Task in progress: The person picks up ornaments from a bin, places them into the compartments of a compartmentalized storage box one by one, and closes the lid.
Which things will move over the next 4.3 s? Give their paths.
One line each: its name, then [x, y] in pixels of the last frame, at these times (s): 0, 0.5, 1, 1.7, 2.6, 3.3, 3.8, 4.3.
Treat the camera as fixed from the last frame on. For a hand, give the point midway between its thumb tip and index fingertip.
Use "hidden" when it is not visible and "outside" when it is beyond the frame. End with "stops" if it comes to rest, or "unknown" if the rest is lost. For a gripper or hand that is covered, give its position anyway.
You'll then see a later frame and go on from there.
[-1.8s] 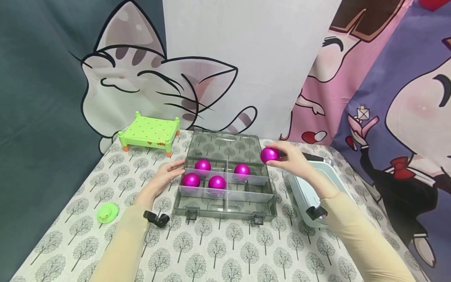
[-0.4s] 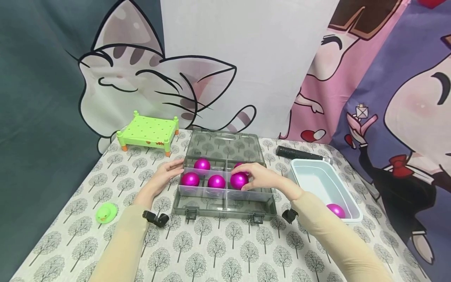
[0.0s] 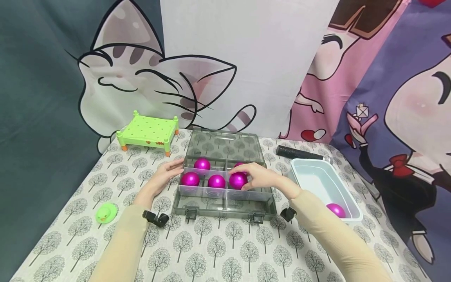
magenta ball ornament: [335, 211] [335, 211] [335, 211] [335, 211] [335, 211] [335, 211] [335, 213] [330, 200]
right hand: [235, 182] [236, 181] [254, 172] [293, 176] [312, 193] [323, 209] [331, 217] [326, 198]

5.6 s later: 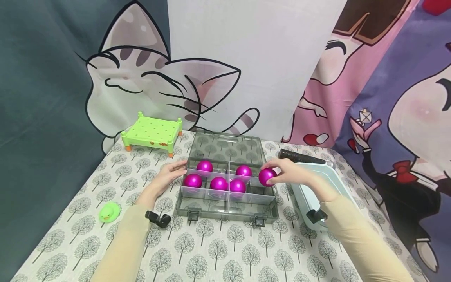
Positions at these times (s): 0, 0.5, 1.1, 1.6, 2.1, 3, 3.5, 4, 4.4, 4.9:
magenta ball ornament: [267, 177] [263, 182] [262, 184] [261, 185] [259, 188] stops
right hand: [264, 177] [258, 182] [257, 184] [256, 185] [260, 178] [264, 145] [264, 152] [262, 155] [262, 157] [263, 152]

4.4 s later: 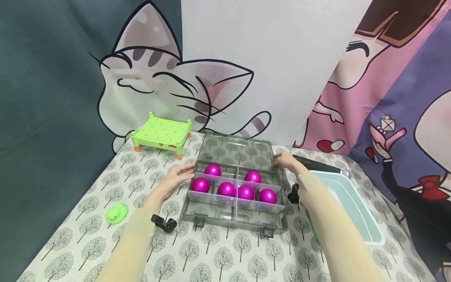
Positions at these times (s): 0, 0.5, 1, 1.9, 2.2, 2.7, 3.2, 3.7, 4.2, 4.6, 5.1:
right hand: [273, 161] [273, 156] [280, 151] [286, 154] [286, 154] [289, 154] [294, 160] [292, 173] [288, 183] [286, 185] [261, 178]

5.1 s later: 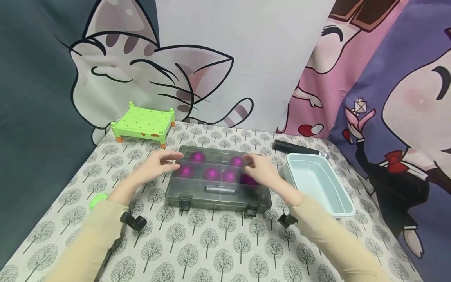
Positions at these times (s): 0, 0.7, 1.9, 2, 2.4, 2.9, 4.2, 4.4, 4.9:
left hand: [178, 161] [179, 201] [176, 202] [176, 202] [177, 203] [181, 204] [189, 199] [199, 193] [232, 192]
right hand: [243, 163] [186, 198] [188, 200] [189, 200] [188, 201] [186, 200] [193, 193] [208, 188] [241, 191]

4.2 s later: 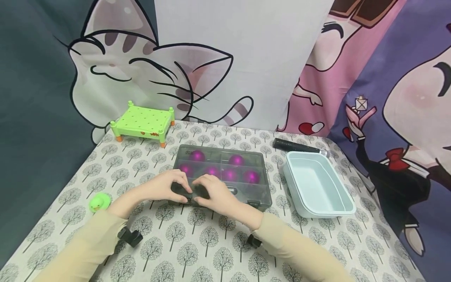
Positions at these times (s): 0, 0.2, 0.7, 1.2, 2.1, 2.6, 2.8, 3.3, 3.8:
left hand: [188, 198] [198, 192] [232, 191] [249, 204] stops
right hand: [192, 192] [207, 187] [240, 190] [255, 196] [254, 207] [255, 205] stops

